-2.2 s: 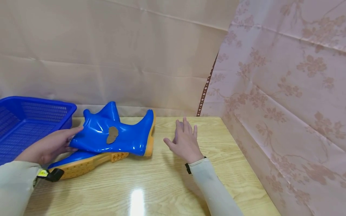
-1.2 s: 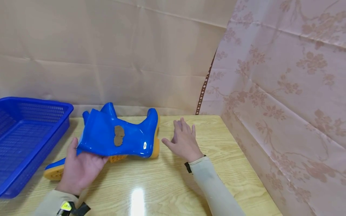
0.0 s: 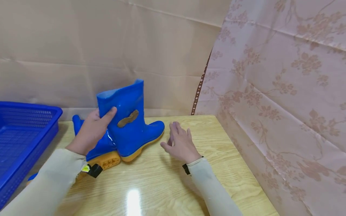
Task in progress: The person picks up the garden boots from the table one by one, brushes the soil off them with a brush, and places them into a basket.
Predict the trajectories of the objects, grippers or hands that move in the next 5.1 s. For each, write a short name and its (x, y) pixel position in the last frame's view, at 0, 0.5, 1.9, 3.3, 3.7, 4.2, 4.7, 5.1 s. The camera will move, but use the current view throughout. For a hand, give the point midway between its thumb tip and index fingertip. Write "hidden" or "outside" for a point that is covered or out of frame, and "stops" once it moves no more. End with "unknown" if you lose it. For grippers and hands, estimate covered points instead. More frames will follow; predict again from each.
blue rubber boot with yellow sole: (129, 124) (136, 129) (131, 126) (131, 126) (126, 124) (126, 125) (127, 126) (128, 127)
pink brush: (173, 131) (173, 131) (169, 136) (167, 108) (160, 113) (151, 115) (141, 122) (136, 124)
brown soil patch: (128, 119) (136, 129) (131, 125) (131, 124) (126, 120) (126, 121) (124, 124) (125, 127)
left hand: (115, 108) (125, 133) (118, 126) (116, 125) (112, 122) (112, 123) (110, 124) (113, 123)
right hand: (166, 134) (165, 145) (170, 140) (169, 118) (165, 120) (159, 124) (155, 126) (149, 128)

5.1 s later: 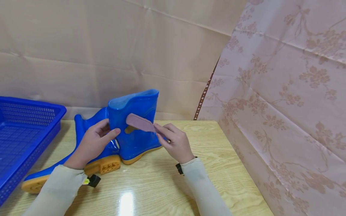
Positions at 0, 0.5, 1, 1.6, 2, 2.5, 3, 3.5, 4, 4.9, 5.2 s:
blue rubber boot with yellow sole: (135, 128) (132, 127) (129, 126) (131, 126) (128, 125) (134, 128) (128, 125) (133, 126) (130, 126) (134, 127) (128, 125)
brown soil patch: (131, 128) (129, 125) (128, 123) (128, 126) (127, 121) (131, 130) (127, 122) (129, 128) (128, 124) (129, 129) (127, 123)
left hand: (119, 123) (116, 122) (113, 119) (116, 123) (112, 120) (120, 125) (111, 120) (118, 123) (115, 122) (119, 125) (112, 121)

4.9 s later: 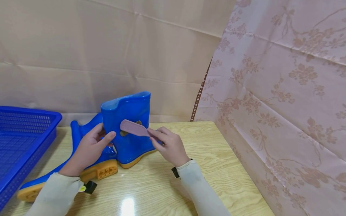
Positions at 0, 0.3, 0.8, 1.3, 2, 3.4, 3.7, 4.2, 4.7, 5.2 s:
blue rubber boot with yellow sole: (130, 130) (123, 129) (123, 129) (123, 129) (123, 129) (117, 128) stops
pink brush: (142, 131) (144, 130) (144, 131) (144, 131) (141, 132) (147, 131) (144, 130) (149, 133) (156, 132) (162, 135)
brown soil patch: (125, 132) (123, 126) (123, 129) (123, 128) (131, 123) (133, 130) (135, 133) (140, 124) (148, 134) (152, 138)
left hand: (115, 129) (108, 125) (107, 124) (108, 125) (109, 126) (99, 123) stops
right hand: (150, 135) (151, 134) (151, 134) (151, 134) (148, 135) (153, 133) (151, 134) (155, 136) (162, 135) (168, 138)

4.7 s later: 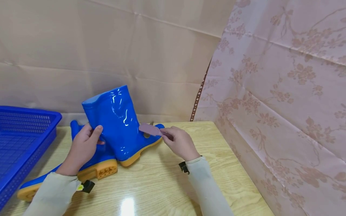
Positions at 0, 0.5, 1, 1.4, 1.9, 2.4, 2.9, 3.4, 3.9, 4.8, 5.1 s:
blue rubber boot with yellow sole: (118, 127) (119, 127) (120, 127) (122, 128) (129, 130) (132, 131) (124, 128) (133, 131) (134, 132) (134, 119) (126, 126)
pink brush: (156, 132) (162, 135) (172, 136) (162, 121) (155, 128) (147, 129) (151, 128) (158, 121) (157, 122) (169, 114) (167, 115)
brown soil patch: (148, 134) (152, 138) (163, 142) (162, 153) stops
left hand: (101, 124) (102, 124) (103, 123) (107, 124) (115, 129) (119, 132) (110, 125) (119, 132) (122, 133) (117, 112) (109, 113)
right hand: (162, 135) (167, 138) (178, 141) (168, 132) (161, 138) (155, 140) (159, 139) (161, 133) (160, 134) (169, 126) (168, 128)

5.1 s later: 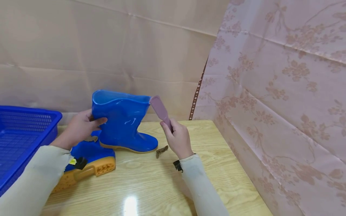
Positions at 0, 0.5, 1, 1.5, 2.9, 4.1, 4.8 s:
blue rubber boot with yellow sole: (123, 124) (120, 126) (119, 123) (124, 124) (124, 114) (122, 122) (116, 126)
pink brush: (163, 113) (161, 116) (163, 114) (156, 123) (158, 119) (148, 126) (150, 123)
left hand: (106, 112) (103, 123) (102, 109) (109, 112) (119, 105) (114, 117) (111, 120)
right hand: (163, 126) (161, 128) (164, 126) (156, 132) (160, 129) (151, 134) (152, 131)

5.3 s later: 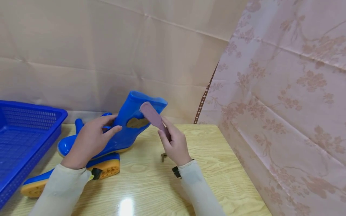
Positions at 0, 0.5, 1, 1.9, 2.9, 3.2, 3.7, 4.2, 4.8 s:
pink brush: (157, 120) (148, 128) (152, 129) (150, 129) (146, 132) (147, 131) stops
right hand: (160, 125) (154, 131) (156, 131) (154, 132) stops

